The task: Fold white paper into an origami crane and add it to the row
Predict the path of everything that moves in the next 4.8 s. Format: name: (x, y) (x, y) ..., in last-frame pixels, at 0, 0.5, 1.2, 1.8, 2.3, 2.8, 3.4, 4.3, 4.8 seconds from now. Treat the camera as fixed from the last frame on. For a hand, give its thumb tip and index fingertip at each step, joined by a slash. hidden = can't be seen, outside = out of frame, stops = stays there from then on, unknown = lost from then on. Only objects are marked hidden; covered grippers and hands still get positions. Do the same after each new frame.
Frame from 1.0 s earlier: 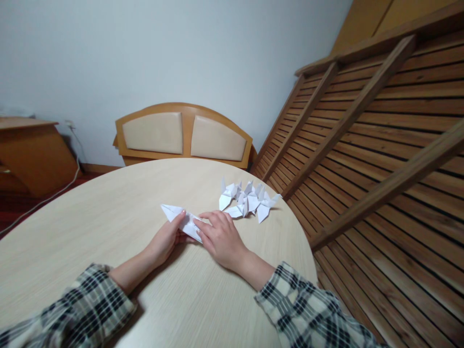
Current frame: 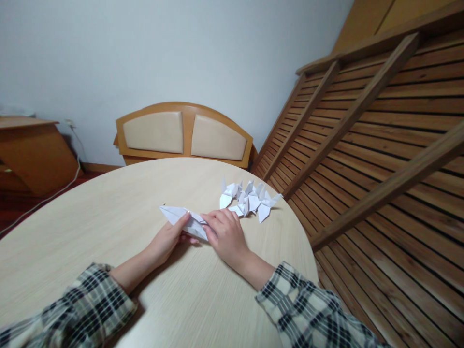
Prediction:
left hand: (194, 215)/(197, 221) (198, 220)/(199, 222) (195, 217)/(192, 228) (203, 229)/(204, 228) (204, 233)/(203, 234) (204, 231)/(205, 229) (203, 229)/(205, 228) (203, 231)/(204, 232) (197, 231)/(197, 232)
right hand: (205, 227)/(199, 217) (205, 226)/(199, 217) (204, 229)/(194, 221) (205, 224)/(205, 224) (205, 225)/(206, 222) (205, 226)/(206, 222) (206, 224)/(204, 220) (207, 224)/(207, 224) (205, 231)/(196, 228)

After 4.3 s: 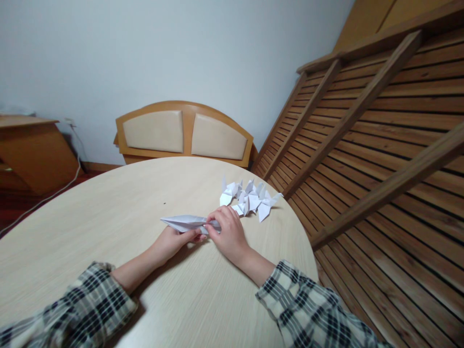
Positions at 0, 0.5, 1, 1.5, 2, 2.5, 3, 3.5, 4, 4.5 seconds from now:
left hand: (203, 231)/(205, 232) (197, 230)/(198, 232) (199, 230)/(200, 224) (201, 232)/(201, 231) (201, 230)/(201, 229) (198, 228)/(199, 226) (198, 228)/(198, 227) (200, 228)/(201, 226) (199, 228)/(201, 225) (201, 228)/(203, 229)
right hand: (207, 224)/(207, 223) (205, 231)/(196, 228) (201, 231)/(194, 223) (204, 229)/(196, 222) (203, 229)/(196, 221) (206, 229)/(196, 219) (204, 230)/(196, 219) (203, 230)/(196, 219) (202, 229)/(198, 218) (207, 225)/(201, 220)

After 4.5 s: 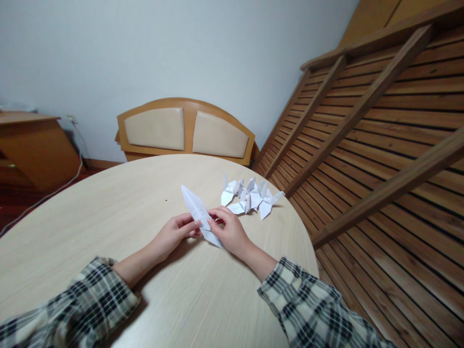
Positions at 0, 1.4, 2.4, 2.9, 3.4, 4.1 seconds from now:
partly folded white origami paper: (200, 216) (199, 212) (200, 218) (200, 219) (197, 218) (183, 208)
left hand: (203, 224)/(205, 224) (199, 220)/(199, 222) (200, 220)/(194, 232) (197, 217)/(191, 232) (200, 219)/(192, 240) (183, 204)/(183, 219)
right hand: (209, 221)/(203, 216) (207, 218)/(204, 217) (203, 222)/(202, 220) (192, 235)/(198, 220) (193, 234)/(198, 219) (202, 221)/(206, 222)

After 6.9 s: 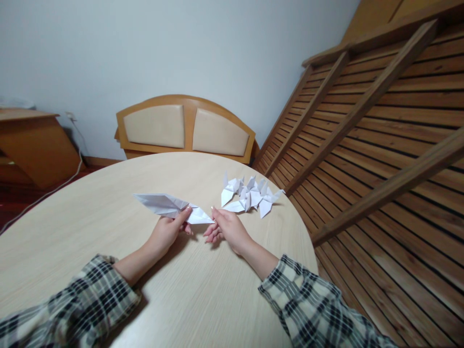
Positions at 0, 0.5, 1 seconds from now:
left hand: (194, 209)/(191, 226) (195, 209)/(191, 222) (198, 213)/(198, 210)
right hand: (209, 207)/(208, 221) (198, 220)/(200, 227) (200, 216)/(203, 223)

